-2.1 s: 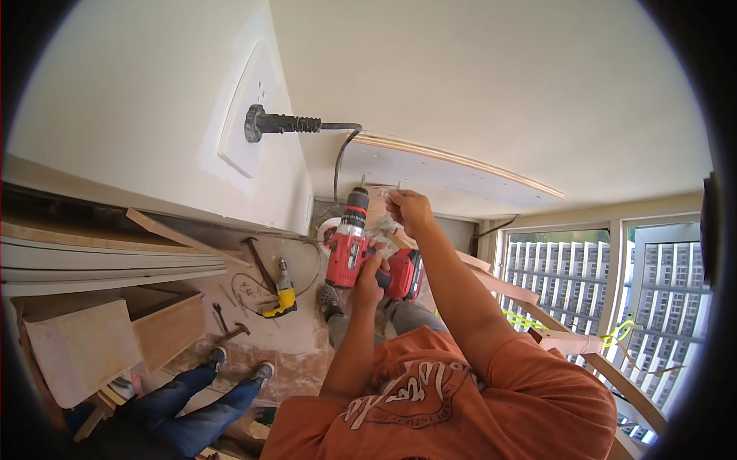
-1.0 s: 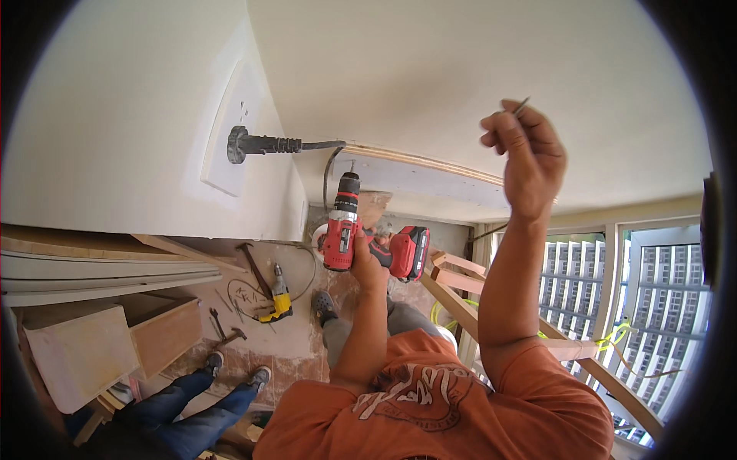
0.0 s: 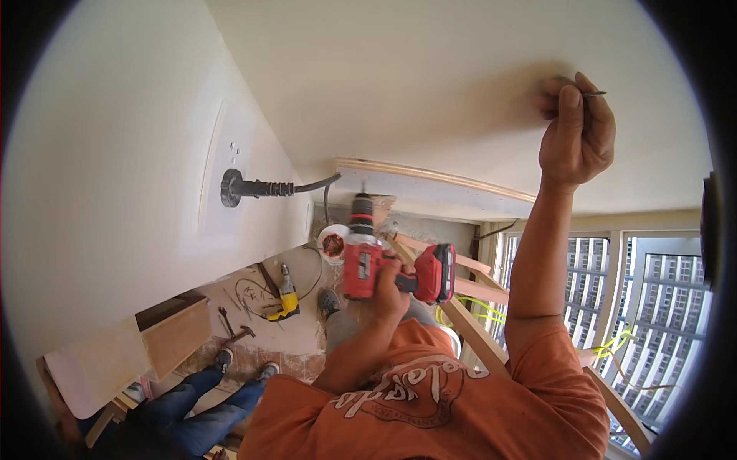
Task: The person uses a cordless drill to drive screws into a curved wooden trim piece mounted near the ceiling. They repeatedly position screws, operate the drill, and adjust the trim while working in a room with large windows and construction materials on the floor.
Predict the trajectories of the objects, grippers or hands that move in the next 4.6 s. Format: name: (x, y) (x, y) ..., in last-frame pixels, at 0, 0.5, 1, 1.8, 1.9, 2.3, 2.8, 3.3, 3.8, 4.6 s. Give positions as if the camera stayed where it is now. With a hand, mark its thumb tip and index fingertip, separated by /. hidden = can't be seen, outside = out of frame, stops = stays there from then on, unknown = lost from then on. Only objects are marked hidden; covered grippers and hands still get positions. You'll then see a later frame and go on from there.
red cordless drill: (368, 260) (315, 330) (309, 338) (324, 331) (323, 336) (309, 322) (310, 349) (317, 401) (316, 394) (257, 389)
long metal screw: (593, 93) (434, 182) hidden hidden hidden hidden hidden (298, 346) (297, 333) (364, 166)
left hand: (396, 262)/(391, 254) (329, 327)/(324, 319) (316, 328)/(315, 327) (328, 321)/(330, 322) (327, 328)/(328, 328) (314, 314)/(314, 316) (314, 344)/(310, 344) (316, 388)/(318, 393) (319, 383)/(318, 383) (264, 377)/(264, 380)
right hand: (574, 89)/(580, 75) (429, 186)/(433, 168) (366, 284)/(366, 285) (312, 292)/(316, 290) (320, 299)/(324, 297) (363, 281)/(369, 280) (328, 323)/(331, 321) (303, 346)/(306, 344) (301, 338)/(303, 334) (363, 179)/(363, 179)

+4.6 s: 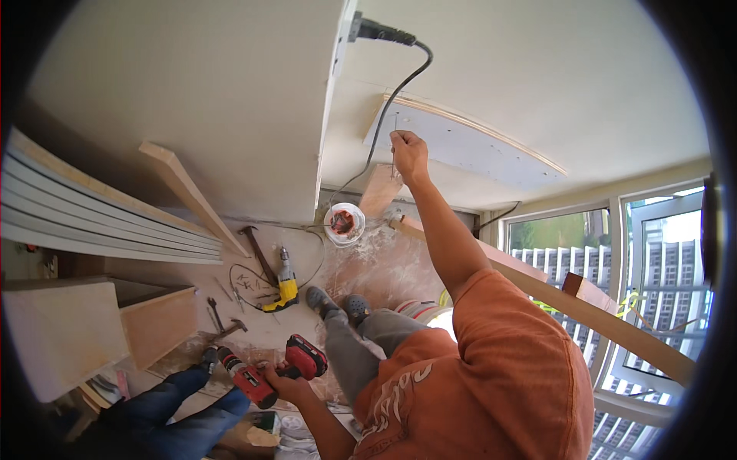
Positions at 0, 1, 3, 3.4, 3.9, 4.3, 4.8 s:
red cordless drill: (258, 379) (259, 349) (271, 357) (264, 359) (265, 356) (266, 354) (269, 351)
long metal screw: (396, 122) (390, 125) hidden (387, 137) (390, 124) stops
left hand: (267, 365)/(267, 368) (282, 353)/(281, 359) (293, 367)/(289, 371) (286, 370)/(281, 373) (288, 368)/(284, 370) (290, 365)/(286, 368) (291, 363)/(287, 365)
right hand: (395, 133)/(392, 137) (389, 130)/(386, 137) (387, 121)/(381, 126) (388, 150)/(382, 155) (390, 134)/(384, 139) (391, 119)/(385, 126) (389, 119)/(393, 116)

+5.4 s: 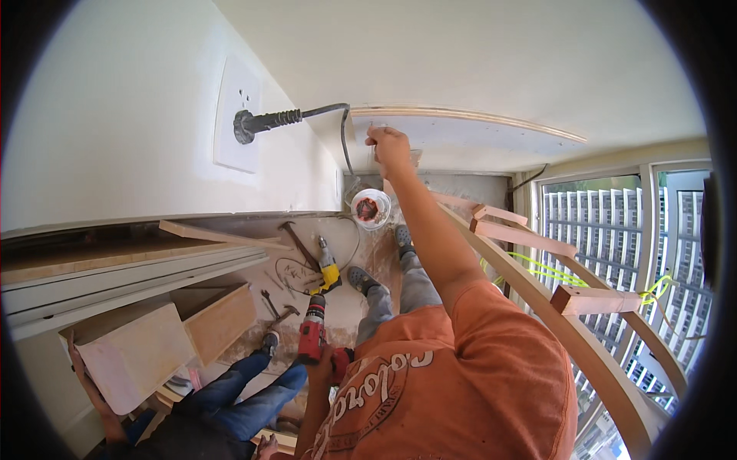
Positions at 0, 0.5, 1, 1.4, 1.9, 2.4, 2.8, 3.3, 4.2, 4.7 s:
red cordless drill: (313, 337) (321, 323) (348, 278) (360, 266) (365, 262) (374, 255) (380, 226) (384, 220) (381, 209) (387, 206)
long metal screw: (371, 127) (382, 148) (371, 194) (382, 187) (389, 183) (382, 159) (377, 141) (377, 130) stops
left hand: (332, 347)/(329, 351) (336, 335)/(335, 339) (362, 285)/(360, 278) (376, 275)/(371, 264) (380, 271)/(376, 259) (386, 264)/(382, 258) (387, 230)/(384, 223) (392, 224)/(387, 216) (390, 214)/(382, 203) (397, 205)/(391, 199)
right hand: (372, 127)/(370, 134) (383, 155)/(382, 158) (383, 166)/(370, 158) (383, 166)/(372, 160) (386, 164)/(380, 156) (375, 163)/(368, 163) (373, 142)/(365, 147) (373, 138)/(367, 142) (375, 129)/(366, 134) (410, 140)/(404, 140)

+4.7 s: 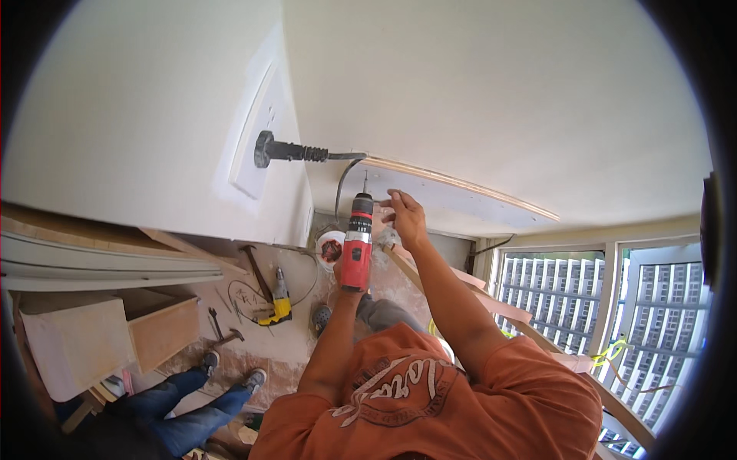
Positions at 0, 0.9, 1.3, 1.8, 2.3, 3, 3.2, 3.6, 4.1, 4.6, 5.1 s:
red cordless drill: (357, 253) (349, 242) (340, 289) (410, 308) (418, 328) (410, 381) (389, 408) (347, 428) (309, 425) (292, 405) (304, 419)
tall ladder-like wooden frame: (553, 356) (553, 356) (553, 356) (553, 356) (553, 356) (619, 359) (605, 338) (595, 336) (608, 358) (604, 351) (595, 347)
left hand: (367, 254)/(362, 247) (365, 248)/(361, 242) (353, 312)/(350, 300) (386, 342)/(401, 325) (463, 348)/(478, 339) (526, 428)/(572, 397) (541, 387)/(568, 360) (549, 357)/(561, 341) (542, 403)/(547, 386) (539, 387)/(544, 377) (529, 378)/(545, 367)
right hand: (394, 194)/(387, 192) (417, 212)/(414, 207) (356, 302)/(350, 284) (390, 320)/(393, 305) (406, 343)/(413, 319) (394, 390)/(403, 378) (370, 413)/(378, 407) (333, 426)/(340, 425) (300, 417)/(303, 418) (284, 397)/(283, 397) (296, 414)/(295, 412)

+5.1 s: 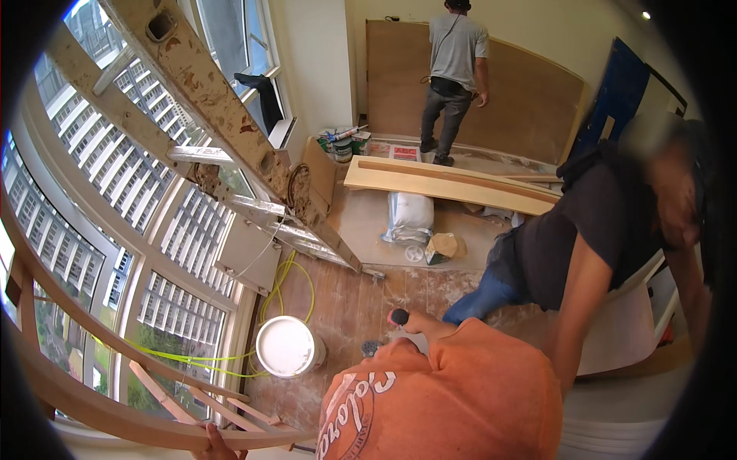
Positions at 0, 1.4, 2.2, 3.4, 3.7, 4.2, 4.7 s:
red cordless drill: (398, 317) (388, 296) (363, 296) (338, 392) (324, 426) (261, 432) (243, 419)
tall ladder-like wooden frame: (132, 385) (207, 348) (212, 336) stops
left hand: (216, 429)/(199, 426) (234, 369)/(215, 369) (250, 341)/(220, 347) (311, 442)/(311, 442) (309, 444)/(312, 442) outside outside
right hand: (406, 326)/(406, 322) (399, 308)/(400, 302) (386, 302)/(383, 296) (352, 392)/(346, 390) (336, 421)/(333, 417) (279, 438)/(270, 437) (264, 427)/(256, 425)

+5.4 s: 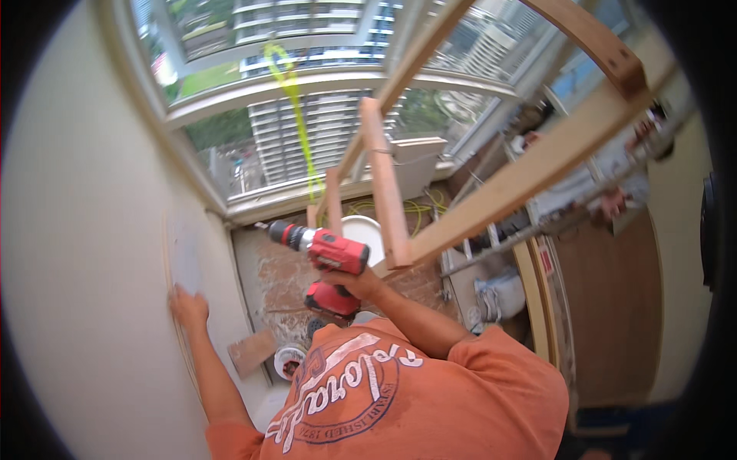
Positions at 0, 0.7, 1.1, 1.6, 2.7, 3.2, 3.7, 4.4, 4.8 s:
red cordless drill: (329, 253) (326, 275) (337, 276) (334, 254) (319, 288) (320, 285) (311, 253) (303, 232) (285, 217)
left hand: (196, 296)/(174, 283) (195, 298)/(174, 281) (203, 295)/(187, 286) (206, 290)/(199, 287) (212, 300)/(196, 297) (209, 298)/(193, 295) (211, 296)/(200, 295) (212, 264)/(203, 262) (206, 260)/(200, 259)
right hand: (328, 281)/(318, 261) (337, 301)/(329, 278) (339, 301)/(329, 279) (334, 282)/(323, 260) (329, 310)/(314, 289) (327, 307)/(316, 291) (308, 277)/(300, 256) (293, 225)/(291, 214) (335, 172)/(336, 172)

